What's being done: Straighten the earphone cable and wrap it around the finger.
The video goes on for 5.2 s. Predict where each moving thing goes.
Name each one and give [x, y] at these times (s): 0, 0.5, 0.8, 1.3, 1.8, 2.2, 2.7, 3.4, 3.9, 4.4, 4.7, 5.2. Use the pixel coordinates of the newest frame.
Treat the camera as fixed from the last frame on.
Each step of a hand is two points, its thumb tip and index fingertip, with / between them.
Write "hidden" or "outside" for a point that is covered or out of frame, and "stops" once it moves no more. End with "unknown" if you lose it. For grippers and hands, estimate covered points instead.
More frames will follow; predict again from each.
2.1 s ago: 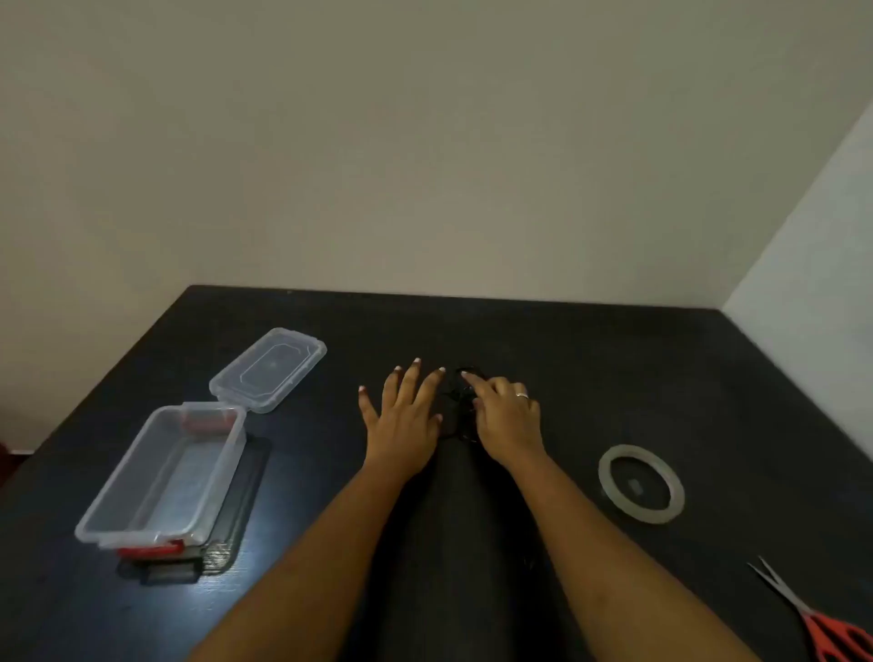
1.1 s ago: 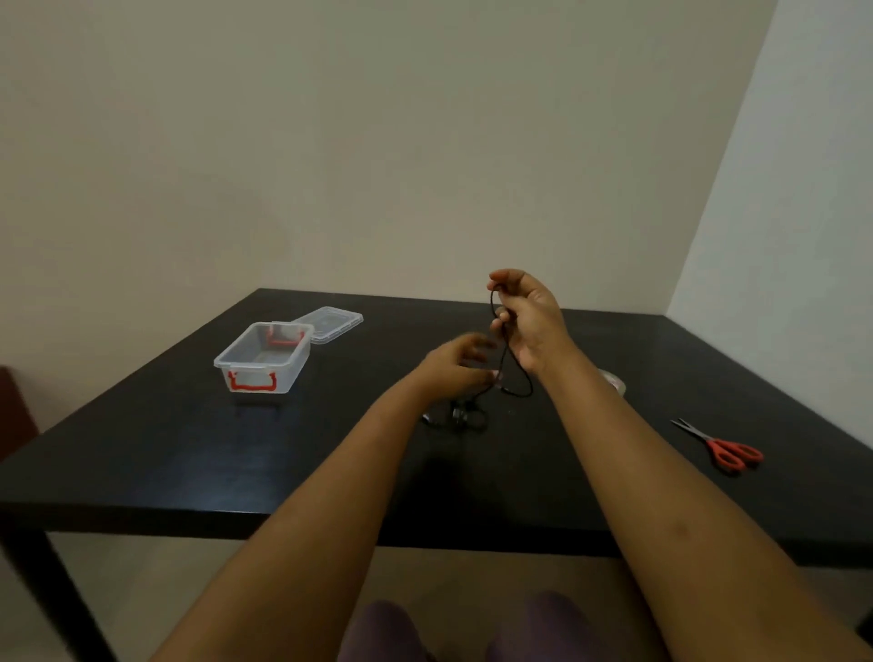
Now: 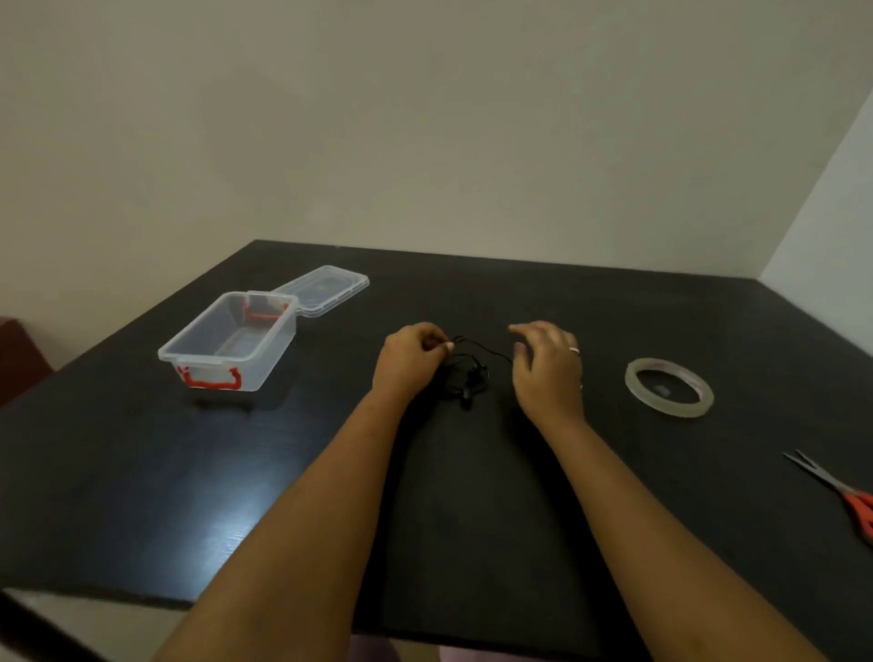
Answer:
black wired earphones: [469, 366] [470, 346] [472, 328] [456, 321] [460, 321] [460, 332] [476, 328] [493, 328] [468, 328] [459, 340] stops
left hand: [451, 344]/[449, 342] [432, 343]/[465, 325] [452, 320]/[459, 317] [407, 294]/[418, 302] [458, 311]/[441, 301] [448, 326]/[442, 297] [421, 324]/[450, 311] [497, 325]/[492, 309] [456, 319]/[462, 300] [428, 311]/[444, 308] [437, 310]/[449, 311] [448, 310]/[456, 313]
right hand: [519, 343]/[514, 325] [488, 351]/[475, 297] [486, 341]/[505, 271] [524, 312]/[572, 297] [468, 324]/[465, 303] [476, 323]/[469, 315] [501, 311]/[499, 305] [517, 308]/[516, 301] [484, 317]/[483, 307] [497, 317]/[484, 318] [471, 327]/[462, 322] [469, 329]/[461, 326]

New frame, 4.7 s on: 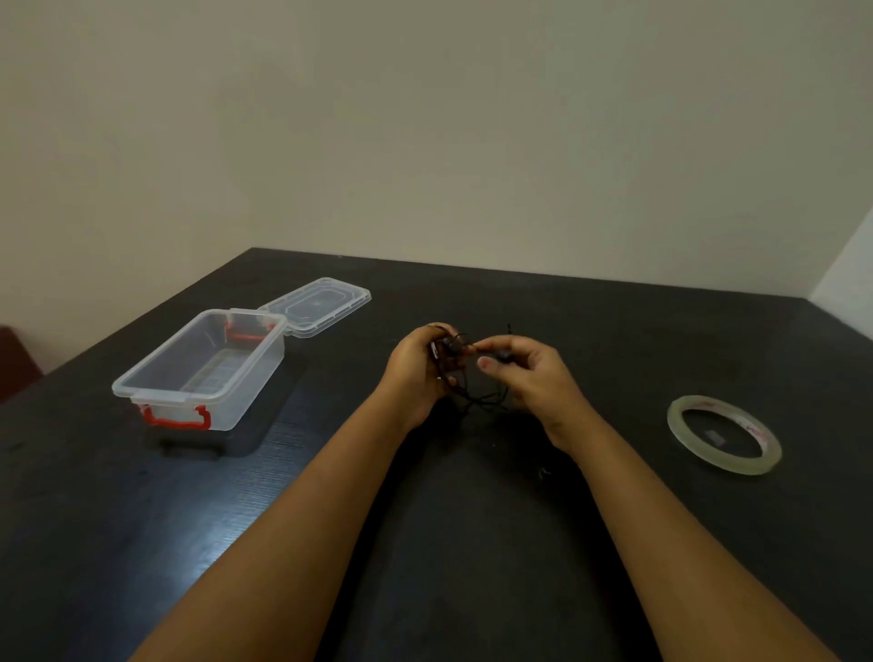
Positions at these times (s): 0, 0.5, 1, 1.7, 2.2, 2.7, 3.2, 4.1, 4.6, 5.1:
black wired earphones: [471, 378] [468, 378] [478, 371] [489, 371] [474, 370] [478, 376] [491, 385] [465, 383] [478, 370] [491, 372]
left hand: [444, 336]/[458, 338] [457, 336]/[467, 340] [456, 328]/[467, 319] [461, 352]/[482, 338] [458, 326]/[454, 290] [421, 341]/[437, 321] [520, 356]/[514, 334] [406, 300]/[410, 303] [455, 317]/[442, 318] [472, 332]/[486, 331]
right hand: [483, 357]/[473, 351] [481, 361]/[472, 358] [504, 357]/[482, 352] [520, 352]/[498, 330] [512, 358]/[486, 345] [536, 331]/[523, 315] [537, 308]/[508, 296] [500, 339]/[506, 347] [567, 318]/[553, 321] [539, 317]/[534, 330]

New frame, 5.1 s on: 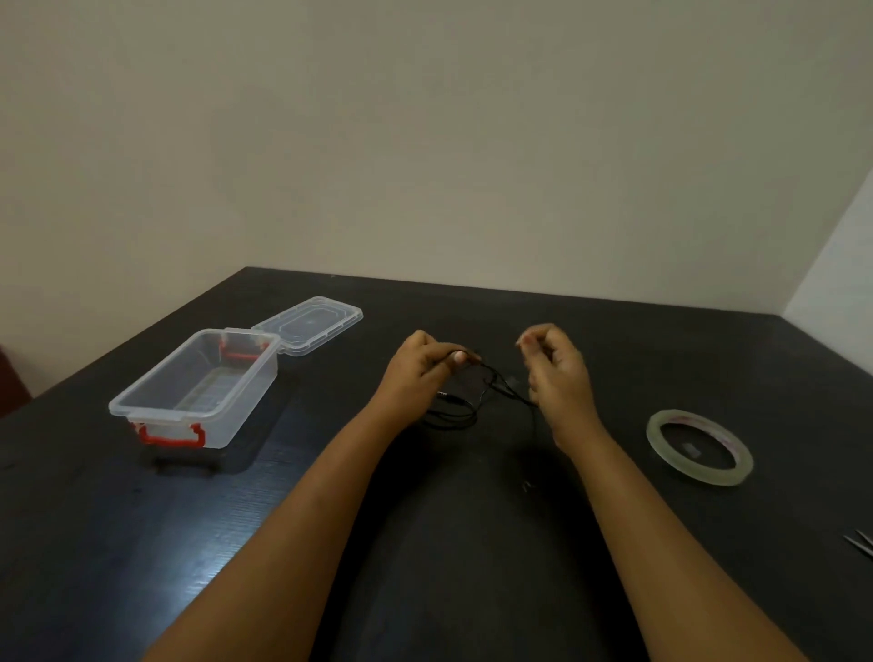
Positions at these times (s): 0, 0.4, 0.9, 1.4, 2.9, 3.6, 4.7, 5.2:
black wired earphones: [477, 389] [454, 380] [472, 377] [479, 375] [462, 371] [471, 402] [484, 395] [464, 396]
left hand: [459, 351]/[473, 349] [419, 328]/[438, 329] [463, 383]/[453, 339] [471, 374]/[476, 359] [433, 332]/[456, 348] [441, 334]/[469, 321] [480, 379]/[496, 331] [453, 371]/[480, 340]
right hand: [522, 336]/[518, 348] [481, 373]/[478, 368] [490, 366]/[486, 357] [484, 371]/[489, 362] [486, 361]/[472, 348] [499, 357]/[497, 367] [495, 359]/[487, 347] [467, 379]/[472, 385]

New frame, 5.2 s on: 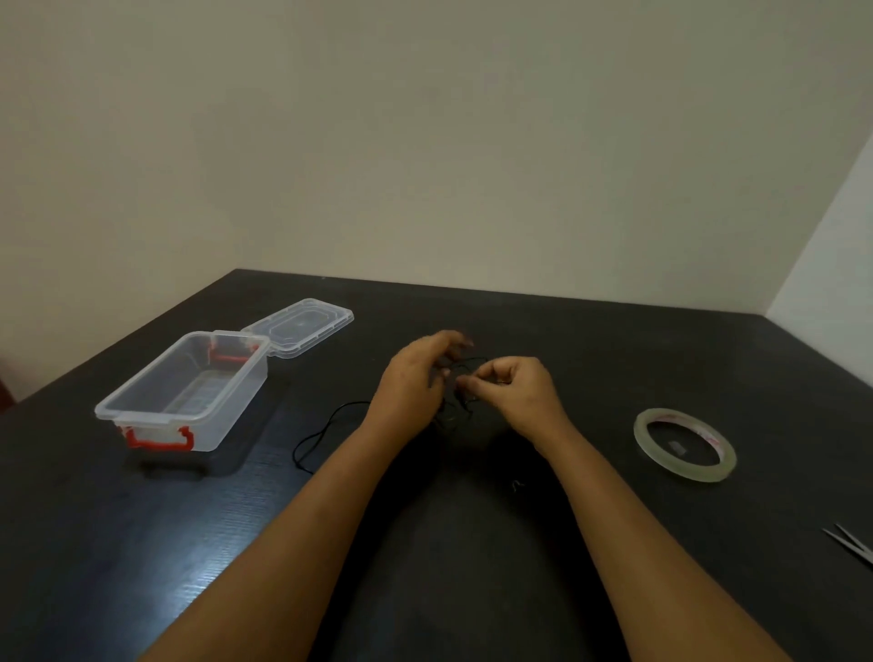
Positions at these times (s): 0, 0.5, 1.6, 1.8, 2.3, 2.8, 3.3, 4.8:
black wired earphones: [454, 396] [424, 399] [456, 380] [466, 387] [454, 359] [453, 382] [478, 374] [433, 413]
left hand: [443, 371]/[469, 341] [372, 344]/[398, 354] [464, 372]/[482, 357] [464, 381]/[475, 374] [449, 343]/[445, 341] [432, 342]/[443, 346] [483, 399]/[476, 367] [434, 326]/[458, 307]
right hand: [457, 379]/[462, 385] [479, 364]/[466, 371] [473, 368]/[459, 345] [482, 359]/[452, 356] [489, 350]/[484, 349] [475, 365]/[471, 330] [513, 336]/[505, 345] [430, 370]/[422, 372]

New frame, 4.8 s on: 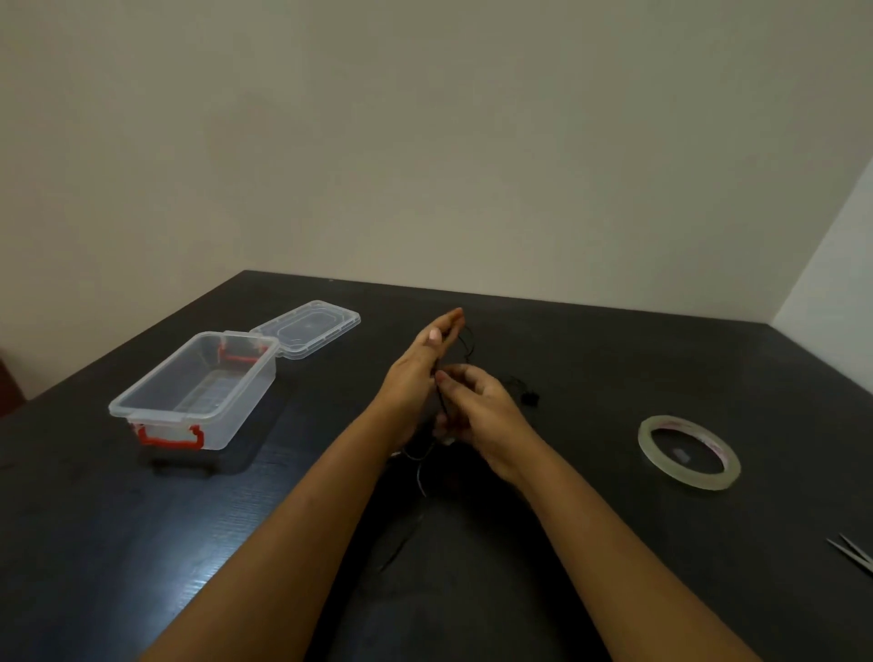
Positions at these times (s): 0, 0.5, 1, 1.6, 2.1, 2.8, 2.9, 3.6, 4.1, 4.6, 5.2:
black wired earphones: [439, 416] [456, 409] [482, 418] [481, 418] [448, 395] [444, 398] [462, 402] [448, 394] [492, 420] [494, 408] [477, 411]
left hand: [441, 330]/[465, 311] [423, 350]/[404, 362] [471, 383]/[474, 377] [463, 366]/[473, 322] [379, 346]/[390, 325] [397, 352]/[411, 322] [439, 359]/[469, 308] [416, 355]/[433, 340] [517, 394]/[544, 415] [480, 387]/[508, 358] [458, 368]/[447, 350]
right hand: [436, 374]/[428, 376] [496, 359]/[492, 383] [481, 365]/[472, 384] [490, 357]/[486, 380] [507, 351]/[504, 378] [511, 350]/[508, 377] [508, 348]/[505, 375] [504, 353]/[500, 379] [535, 340]/[526, 339] [505, 365]/[491, 352] [517, 358]/[504, 338]

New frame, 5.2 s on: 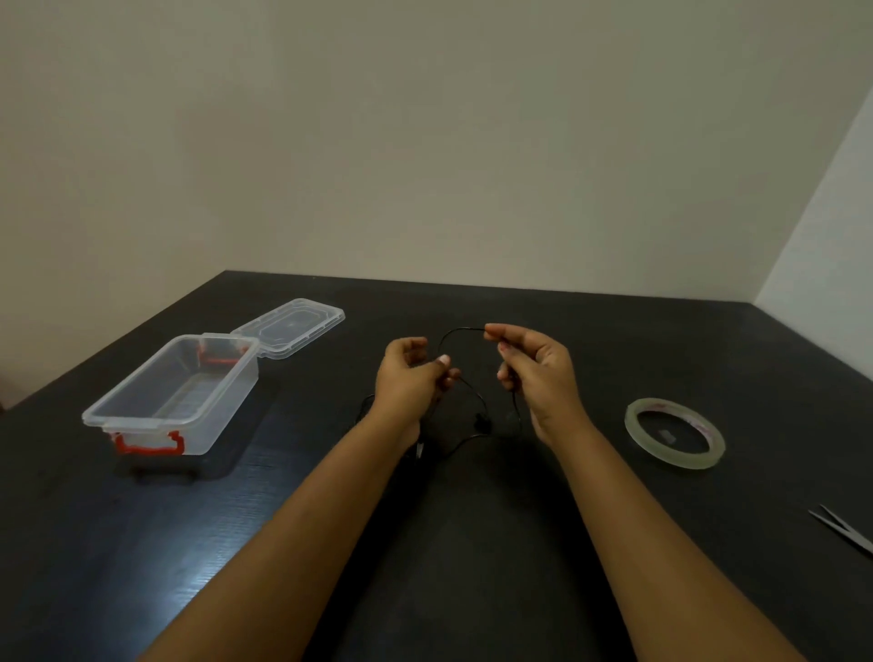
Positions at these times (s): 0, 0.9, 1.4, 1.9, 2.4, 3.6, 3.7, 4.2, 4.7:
black wired earphones: [464, 403] [425, 421] [457, 421] [425, 396] [466, 405] [465, 397] [454, 362] [437, 348] [464, 363]
left hand: [443, 360]/[431, 342] [407, 337]/[424, 316] [466, 351]/[500, 355] [407, 315]/[389, 280] [463, 359]/[490, 371] [472, 349]/[495, 362] [457, 325]/[491, 313] [446, 361]/[451, 307] [458, 356]/[464, 381]
right hand: [502, 348]/[488, 328] [452, 366]/[444, 366] [482, 351]/[471, 363] [435, 382]/[429, 388] [492, 339]/[487, 338] [489, 337]/[478, 343] [466, 348]/[451, 356] [450, 383]/[443, 378] [476, 352]/[466, 356]

